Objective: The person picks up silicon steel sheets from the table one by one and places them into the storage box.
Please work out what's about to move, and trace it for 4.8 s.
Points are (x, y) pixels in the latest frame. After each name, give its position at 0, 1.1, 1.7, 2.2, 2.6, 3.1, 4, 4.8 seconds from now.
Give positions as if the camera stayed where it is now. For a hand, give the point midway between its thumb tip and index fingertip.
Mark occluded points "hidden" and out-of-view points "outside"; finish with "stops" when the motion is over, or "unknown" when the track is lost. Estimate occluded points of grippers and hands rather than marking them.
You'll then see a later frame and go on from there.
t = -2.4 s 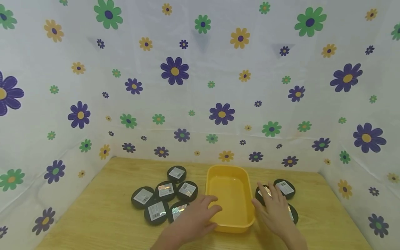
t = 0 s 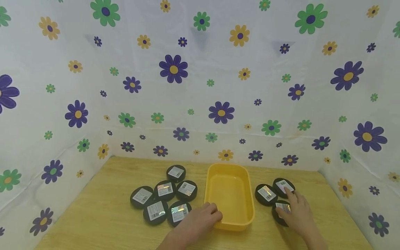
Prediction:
right hand: (270, 193) (270, 194) (270, 196) (270, 198) (270, 201) stops

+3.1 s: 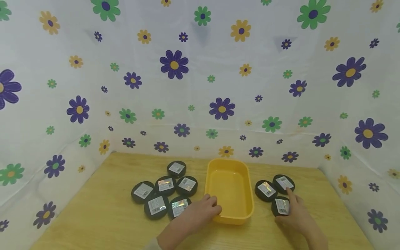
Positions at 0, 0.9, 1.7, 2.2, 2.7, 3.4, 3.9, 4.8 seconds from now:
black round disc with white label: (283, 207) (282, 206) (283, 208) (284, 204) (282, 202) (276, 202) (272, 199) (267, 197)
right hand: (270, 197) (269, 198) (269, 198) (271, 195) (268, 193) (263, 194) (259, 192) (254, 189)

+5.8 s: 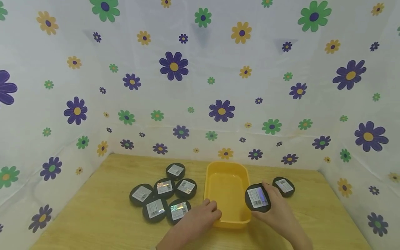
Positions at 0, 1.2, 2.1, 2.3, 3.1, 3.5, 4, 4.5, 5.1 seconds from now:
black round disc with white label: (258, 198) (244, 198) (235, 200) (232, 200) (225, 203) (222, 205) (219, 206) (219, 208) (220, 209)
right hand: (248, 192) (234, 194) (225, 195) (222, 196) (215, 197) (212, 198) (209, 199) (208, 201) (207, 202)

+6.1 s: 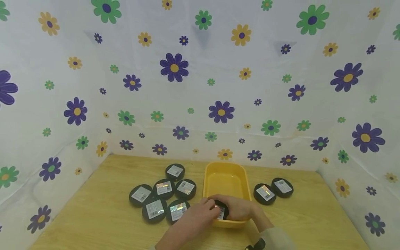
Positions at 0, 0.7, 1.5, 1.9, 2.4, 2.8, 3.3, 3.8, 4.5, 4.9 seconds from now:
right hand: (204, 204) (211, 198) (236, 181) (245, 179) (253, 177) (256, 179) (261, 182) (264, 186) (261, 188) (259, 186)

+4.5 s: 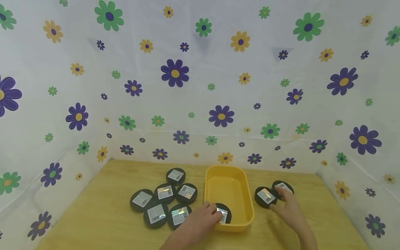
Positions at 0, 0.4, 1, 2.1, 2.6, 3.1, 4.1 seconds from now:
right hand: (262, 192) (260, 190) (253, 187) (253, 193) (252, 193) (253, 194) (253, 189)

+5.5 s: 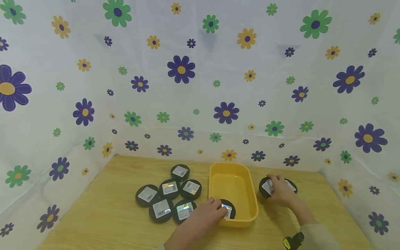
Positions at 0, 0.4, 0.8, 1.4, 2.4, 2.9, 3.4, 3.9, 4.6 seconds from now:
black round disc with white label: (270, 187) (270, 191) (271, 192) (270, 194) (271, 194) (264, 194) (250, 195) (240, 199) (237, 201)
right hand: (256, 184) (257, 187) (258, 188) (258, 189) (259, 189) (251, 189) (239, 190) (229, 194) (226, 196)

